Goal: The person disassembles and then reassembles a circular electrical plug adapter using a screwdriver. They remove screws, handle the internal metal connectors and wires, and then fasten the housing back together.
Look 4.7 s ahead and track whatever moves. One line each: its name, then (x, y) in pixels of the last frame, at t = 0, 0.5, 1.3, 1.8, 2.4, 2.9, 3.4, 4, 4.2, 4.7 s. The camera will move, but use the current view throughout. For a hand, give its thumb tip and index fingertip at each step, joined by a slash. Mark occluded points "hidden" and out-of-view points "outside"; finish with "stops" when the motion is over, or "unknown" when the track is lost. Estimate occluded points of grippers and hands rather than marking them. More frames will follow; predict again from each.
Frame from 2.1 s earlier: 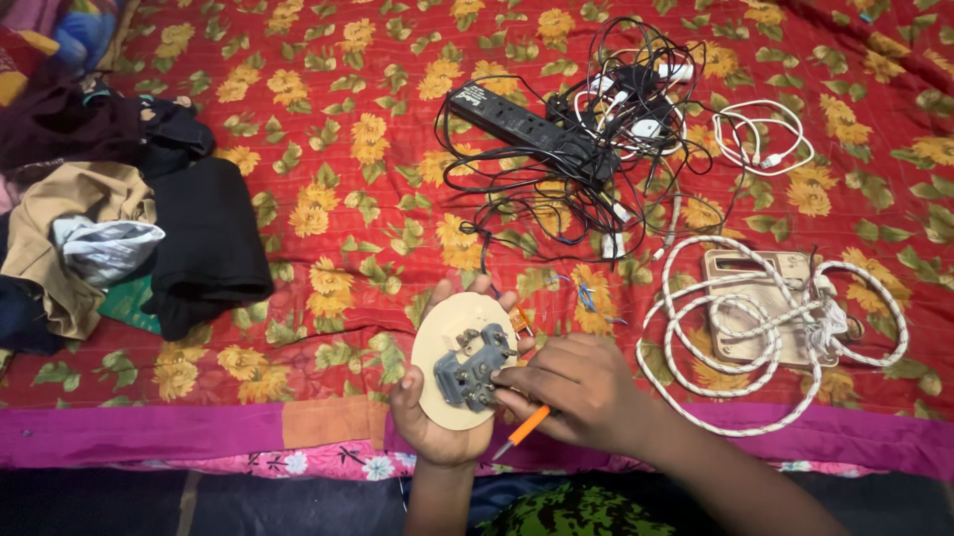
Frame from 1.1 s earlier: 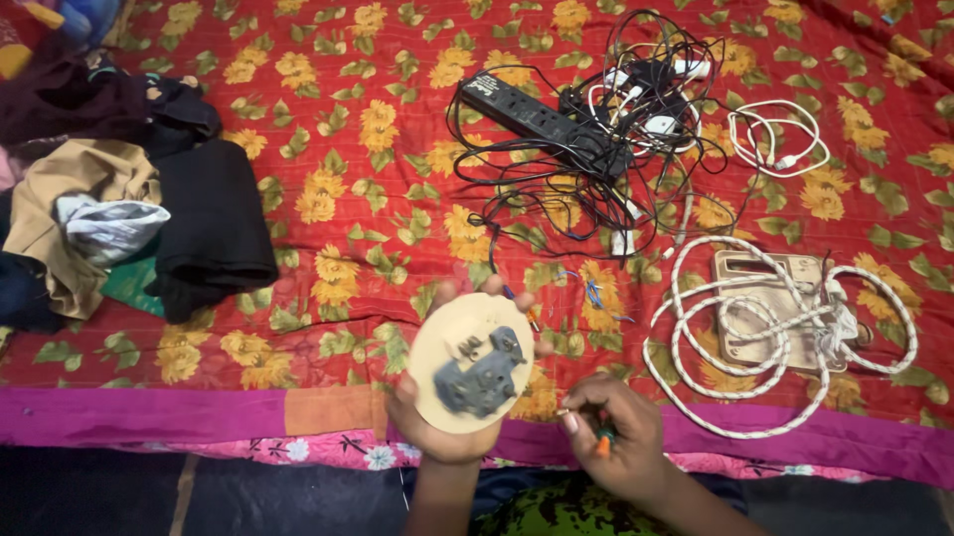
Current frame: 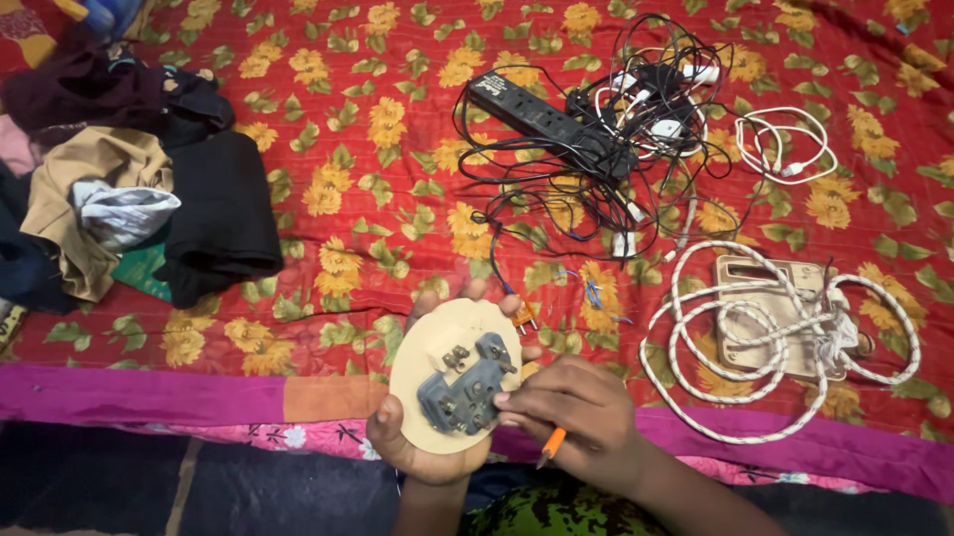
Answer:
round beige socket plate with grey terminal block: (455, 375) (460, 378) (470, 366) (473, 368) (467, 369) (443, 361) (422, 349) (431, 329) (421, 330) (408, 337)
orange and green screwdriver: (559, 435) (561, 440) (566, 390) (544, 399) (557, 386) (543, 404) (510, 396) (514, 380) (506, 380) (492, 384)
left hand: (386, 401)/(437, 288) (396, 405)/(448, 283) (397, 346)/(445, 287) (473, 369)/(444, 295) (424, 366)/(425, 306) (416, 400)/(373, 290) (389, 391)/(355, 299) (417, 337)/(383, 266) (421, 336)/(361, 276) (377, 351)/(354, 286)
right hand: (507, 423)/(503, 396) (518, 410)/(515, 398) (514, 405)/(511, 360) (523, 403)/(504, 345) (551, 393)/(549, 336) (554, 427)/(534, 386) (506, 401)/(507, 379) (516, 380)/(511, 368) (505, 379)/(498, 364) (489, 381)/(481, 366)

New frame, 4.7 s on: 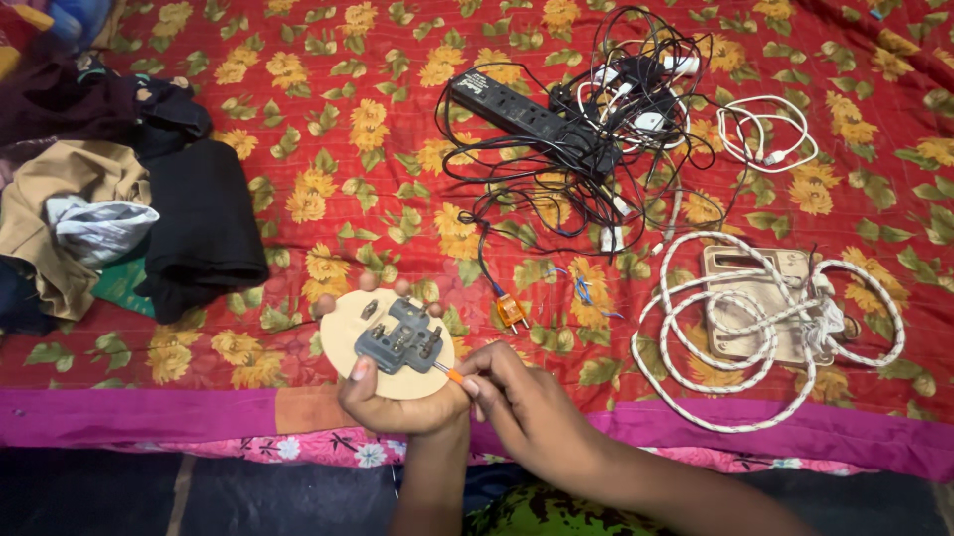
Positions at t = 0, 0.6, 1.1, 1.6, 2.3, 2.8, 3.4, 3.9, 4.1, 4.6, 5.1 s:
round beige socket plate with grey terminal block: (388, 344) (415, 332) (391, 341) (401, 337) (386, 343) (397, 333) (387, 340) (384, 336) (382, 342) (388, 342) (405, 328)
orange and green screwdriver: (475, 387) (505, 362) (482, 379) (487, 381) (478, 382) (484, 373) (474, 376) (472, 366) (469, 370) (472, 374) (577, 370)
left hand: (356, 360)/(329, 295) (354, 332)/(373, 276) (334, 363)/(344, 294) (342, 350)/(360, 280) (326, 369)/(334, 292) (338, 338)/(359, 271) (323, 341)/(346, 283) (320, 336)/(341, 279) (318, 348)/(336, 288) (325, 344)/(348, 285) (333, 335)/(365, 253)
right hand: (472, 384)/(464, 370) (499, 363)/(499, 345) (482, 383)/(476, 360) (486, 385)/(480, 363) (475, 387)/(471, 368) (481, 372)/(475, 355) (475, 380)/(468, 361) (468, 367)/(466, 349) (469, 371)/(464, 353) (470, 374)/(466, 356) (547, 376)/(552, 353)

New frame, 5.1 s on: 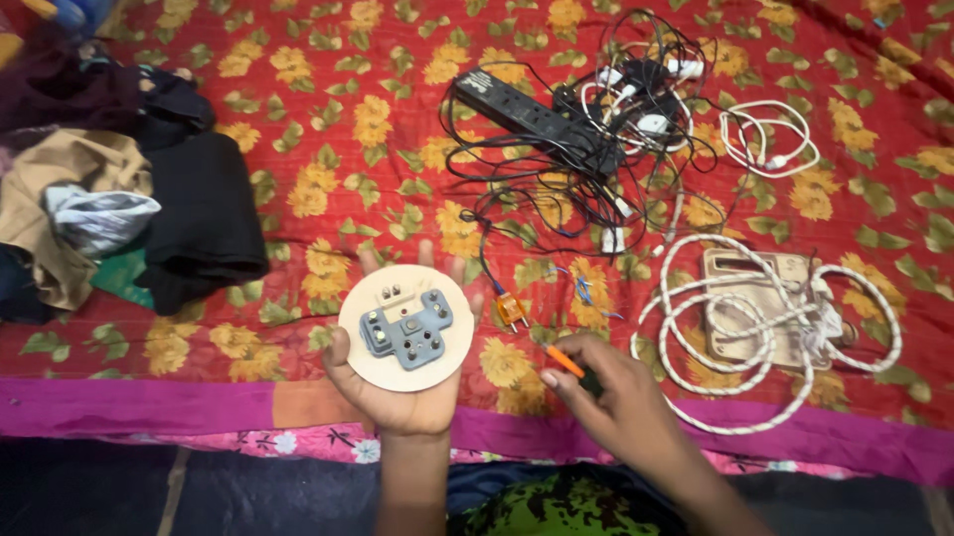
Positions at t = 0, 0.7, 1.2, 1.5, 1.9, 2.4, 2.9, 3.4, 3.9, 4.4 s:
round beige socket plate with grey terminal block: (405, 328) (461, 354) (468, 379) (460, 381) (464, 384) (470, 383) (466, 380) (461, 377) (466, 377) (485, 372)
orange and green screwdriver: (577, 371) (541, 375) (583, 366) (574, 379) (558, 372) (558, 364) (550, 363) (559, 362) (619, 360) (632, 359)
left hand: (334, 334)/(366, 252) (416, 393)/(411, 285) (414, 424)/(423, 306) (410, 437)/(416, 307) (430, 441)/(427, 304) (459, 444)/(448, 321) (450, 424)/(451, 314) (436, 416)/(442, 314) (425, 395)/(458, 301) (435, 363)/(495, 282)
right hand: (547, 377)/(552, 354) (509, 384)/(509, 352) (559, 372)/(556, 334) (573, 393)/(554, 358) (560, 388)/(539, 360) (565, 385)/(543, 355) (579, 399)/(534, 350) (573, 393)/(534, 341) (564, 360)/(541, 340) (585, 358)/(577, 349)

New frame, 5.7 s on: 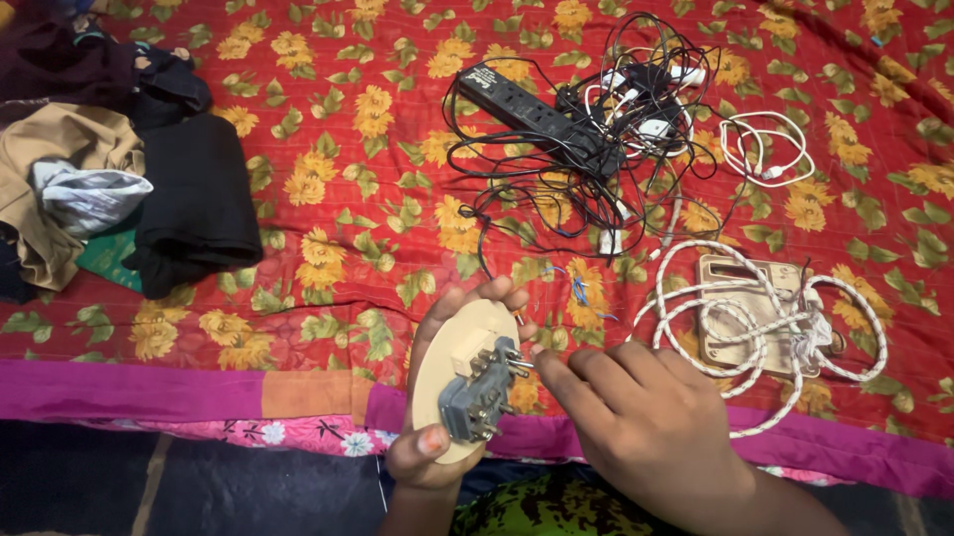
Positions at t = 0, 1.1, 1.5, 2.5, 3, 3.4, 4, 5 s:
round beige socket plate with grey terminal block: (465, 381) (446, 375) (438, 374) (459, 382) (463, 404) (457, 399) (473, 412) (451, 382)
orange and green screwdriver: (559, 374) (524, 363) (517, 358) (624, 378) (568, 385) (562, 381) (553, 384) (618, 355)
left hand: (439, 429)/(457, 286) (454, 425)/(441, 301) (444, 419)/(434, 296) (387, 395)/(453, 285) (437, 477)/(429, 320) (427, 468)/(420, 315) (477, 497)/(449, 358) (394, 412)/(434, 292)
right hand: (574, 392)/(544, 357) (535, 384)/(517, 356) (534, 395)/(506, 346) (561, 363)/(560, 369) (554, 398)/(546, 373) (554, 399)/(535, 364) (548, 400)/(542, 375) (533, 356)/(557, 361)

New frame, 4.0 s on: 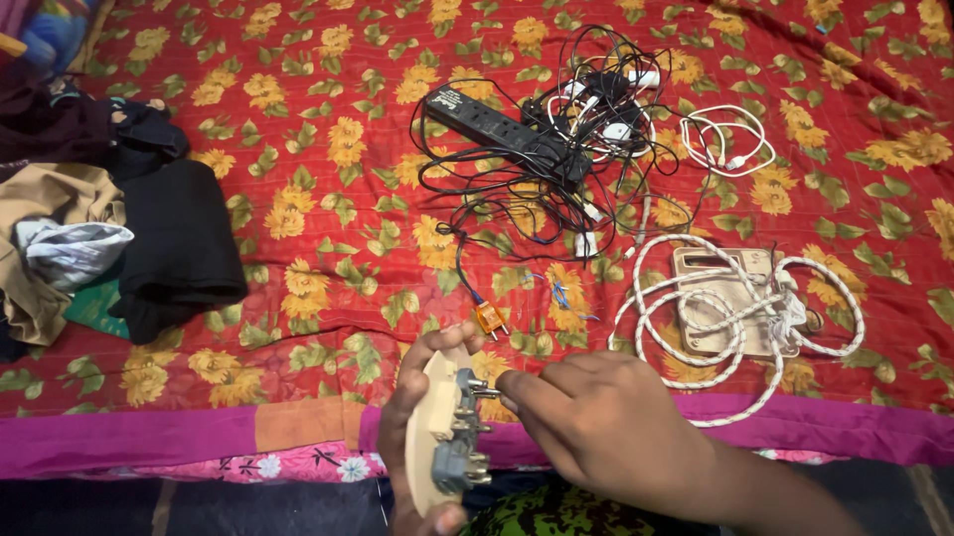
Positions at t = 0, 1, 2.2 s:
round beige socket plate with grey terminal block: (443, 432) (424, 404) (438, 397)
orange and green screwdriver: (525, 398) (581, 364) (530, 381)
left hand: (451, 516)/(416, 381) (367, 438)/(404, 316) (388, 433)/(410, 303)
right hand: (522, 414)/(513, 389) (501, 371)/(524, 374) (545, 398)/(512, 364)

